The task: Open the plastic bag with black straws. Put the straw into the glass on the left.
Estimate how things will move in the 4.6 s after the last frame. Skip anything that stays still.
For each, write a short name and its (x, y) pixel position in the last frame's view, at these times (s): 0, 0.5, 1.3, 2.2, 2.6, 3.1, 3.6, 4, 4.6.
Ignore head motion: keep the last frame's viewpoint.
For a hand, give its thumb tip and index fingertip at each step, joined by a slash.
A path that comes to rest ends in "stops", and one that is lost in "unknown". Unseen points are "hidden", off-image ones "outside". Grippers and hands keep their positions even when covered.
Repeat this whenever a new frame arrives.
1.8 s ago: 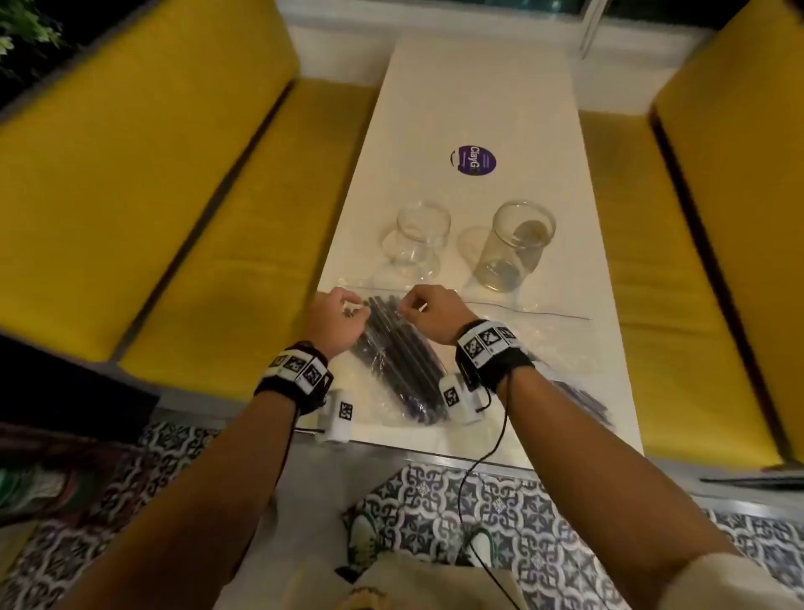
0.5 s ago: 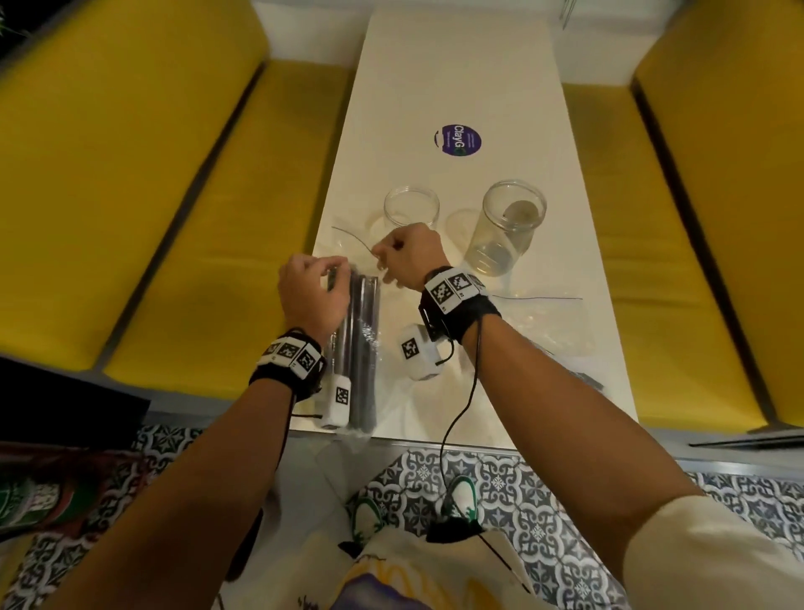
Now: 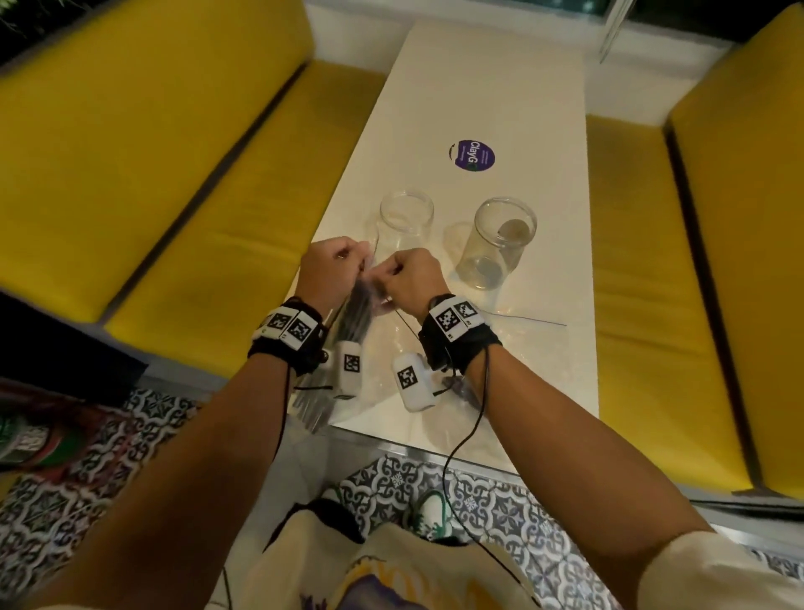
clear plastic zip bag: (349, 327) (343, 353) (357, 309) (370, 294) (392, 284) (374, 277) (367, 286) (362, 310) (357, 305)
bundle of black straws: (344, 333) (340, 355) (344, 323) (367, 306) (394, 293) (364, 306) (368, 301) (362, 308) (356, 302)
left hand: (365, 246)/(368, 269) (365, 267)/(369, 271) (360, 225)/(367, 247) (325, 221)/(335, 218) (350, 253)/(350, 251) (360, 239)/(359, 239) (332, 248)/(338, 249) (343, 271)/(355, 270) (330, 254)/(351, 251)
right hand: (377, 281)/(377, 286) (376, 249)/(379, 265) (395, 238)/(387, 261) (440, 278)/(429, 263) (455, 280)/(446, 251) (357, 284)/(384, 250) (363, 283)/(383, 252) (365, 270)/(384, 220) (347, 269)/(380, 224)

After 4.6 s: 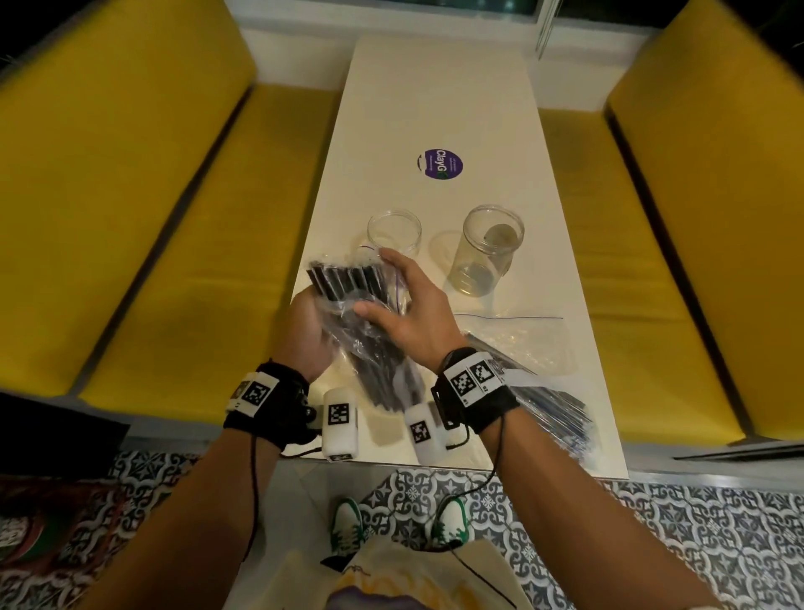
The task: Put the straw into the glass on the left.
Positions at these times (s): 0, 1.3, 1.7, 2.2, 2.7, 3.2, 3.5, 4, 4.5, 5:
clear plastic zip bag: (368, 337) (353, 317) (372, 273) (375, 268) (418, 226) (461, 159) (450, 171) (426, 167) (400, 182) (400, 192)
bundle of black straws: (367, 335) (341, 301) (358, 278) (367, 281) (413, 238) (458, 168) (449, 181) (425, 180) (401, 188) (399, 190)
left hand: (331, 290)/(351, 282) (348, 253)/(350, 255) (330, 257)/(341, 263) (347, 270)/(355, 279) (382, 238)/(424, 260) (409, 273)/(341, 227) (411, 257)/(367, 216) (402, 264)/(371, 221) (404, 273)/(377, 231) (410, 281)/(380, 231)
right hand: (357, 304)/(381, 253) (369, 301)/(368, 272) (399, 267)/(429, 241) (400, 249)/(424, 211) (423, 198)/(470, 168) (492, 119)/(528, 97) (487, 138)/(522, 124) (462, 132)/(491, 113) (368, 156)/(408, 125) (396, 198)/(402, 141)

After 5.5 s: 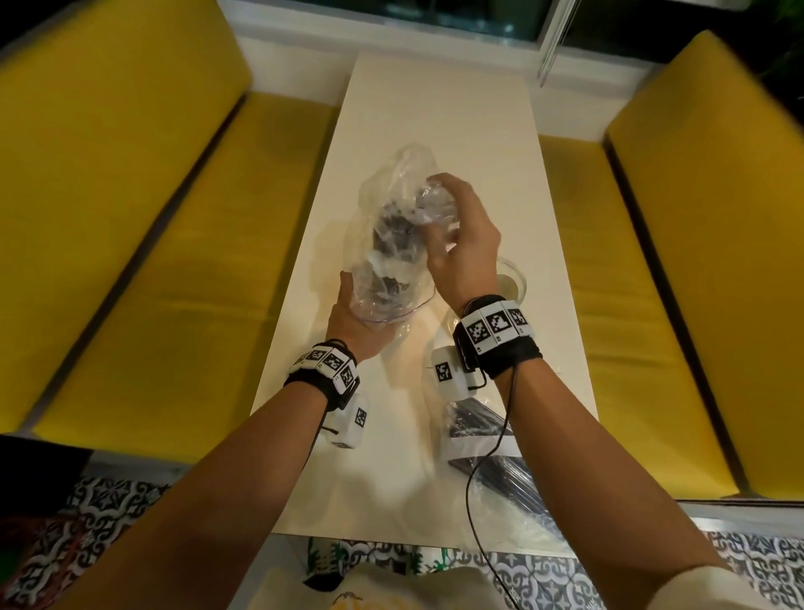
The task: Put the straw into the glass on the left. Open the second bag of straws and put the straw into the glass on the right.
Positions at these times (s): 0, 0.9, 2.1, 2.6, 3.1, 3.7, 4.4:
clear plastic zip bag: (396, 233) (419, 397) (422, 387) (388, 419) (381, 428) stops
single black straw: hidden (415, 419) (368, 406) (308, 373) (386, 339) (415, 226) hidden
left hand: (409, 322)/(366, 275) (304, 285)/(317, 287) (364, 394)/(375, 412) (290, 371)/(268, 409) (360, 340)/(347, 383) (383, 296)/(347, 253) (406, 304)/(365, 258)
right hand: (428, 229)/(429, 188) (471, 304)/(454, 287) (442, 350)/(465, 333) (418, 366)/(423, 338) (414, 348)/(426, 314) (445, 184)/(440, 170) (391, 217)/(386, 209)

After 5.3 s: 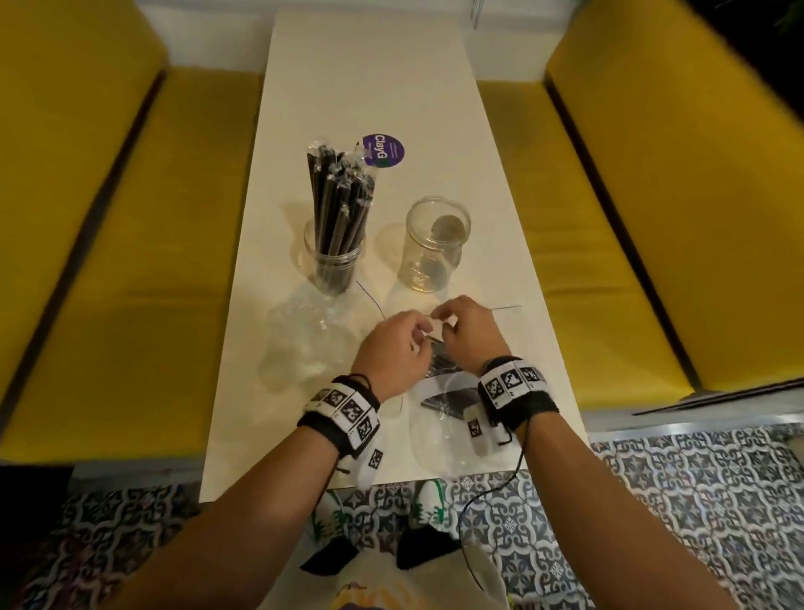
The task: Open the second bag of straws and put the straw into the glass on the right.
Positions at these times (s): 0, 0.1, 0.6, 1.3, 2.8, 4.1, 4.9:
clear zip bag with white label: (450, 384) (449, 387) (463, 363) (477, 367) (476, 324) (477, 343) (474, 345)
bundle of black straws: (452, 387) (455, 390) (470, 370) (480, 388) (463, 350) (481, 344) (472, 335)
left hand: (428, 338)/(430, 329) (423, 350)/(427, 343) (446, 304)/(428, 299) (441, 289)/(455, 289) (480, 290)/(465, 296) (466, 263)/(458, 287) (433, 286)/(432, 293)
right hand: (447, 326)/(434, 312) (451, 363)/(442, 316) (456, 306)/(475, 300) (448, 288)/(473, 309) (517, 285)/(511, 298) (501, 270)/(488, 273) (458, 340)/(465, 298)

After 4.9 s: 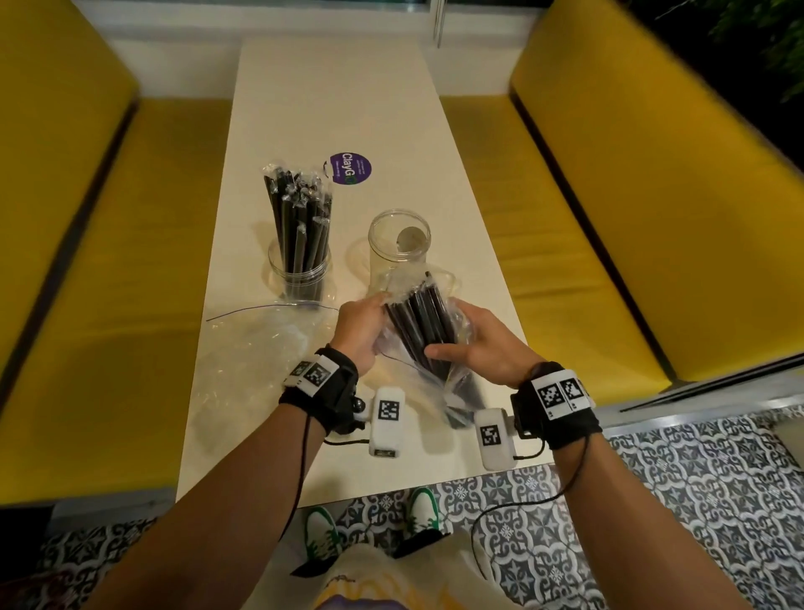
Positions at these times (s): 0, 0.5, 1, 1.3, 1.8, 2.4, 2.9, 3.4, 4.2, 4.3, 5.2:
clear zip bag with white label: (437, 352) (439, 355) (438, 352) (426, 340) (443, 324) (482, 265) (489, 237) (476, 204) (459, 173) (453, 171) (390, 181)
bundle of black straws: (433, 342) (439, 344) (436, 326) (415, 311) (428, 296) (454, 274) (463, 257) (469, 232) (462, 196) (458, 195) (395, 197)
left hand: (396, 296)/(397, 304) (437, 290)/(420, 258) (453, 300)/(436, 271) (416, 272)/(398, 256) (422, 244)/(434, 238) (412, 231)/(408, 239) (417, 243)/(433, 241) (423, 224)/(456, 222) (430, 270)/(360, 216) (421, 274)/(367, 217) unknown
right hand: (420, 348)/(427, 306) (431, 316)/(468, 269) (465, 272)/(452, 290) (464, 275)/(453, 263) (418, 310)/(417, 307) (539, 247)/(535, 234) (541, 215)/(550, 206) (466, 191)/(515, 157) (496, 150)/(521, 137) (494, 152)/(517, 137) (369, 140)/(398, 122)

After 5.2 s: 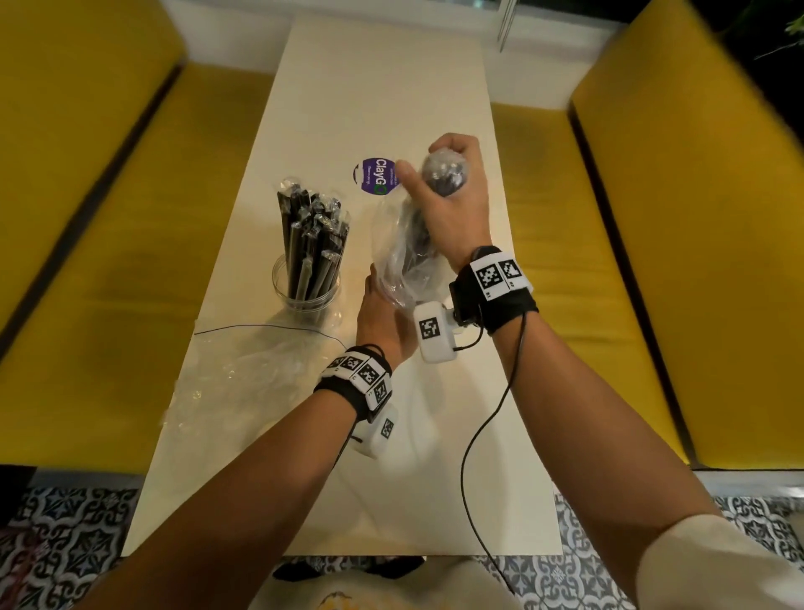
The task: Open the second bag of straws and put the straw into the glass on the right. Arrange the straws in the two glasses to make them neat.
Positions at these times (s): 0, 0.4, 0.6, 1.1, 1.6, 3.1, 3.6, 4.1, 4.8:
clear zip bag with white label: (412, 239) (421, 244) (426, 232) (426, 243) (451, 209) (408, 441) stops
bundle of black straws: (421, 233) (425, 242) (428, 251) (428, 251) (428, 251) (428, 251) (420, 247) stops
right hand: (399, 174)/(436, 156) (405, 228)/(449, 139) (447, 210)/(460, 160) (462, 229)/(475, 178) (508, 193)/(524, 144) (424, 395)/(423, 383) (408, 254)/(430, 223) (402, 226)/(421, 189) (421, 185)/(410, 179)

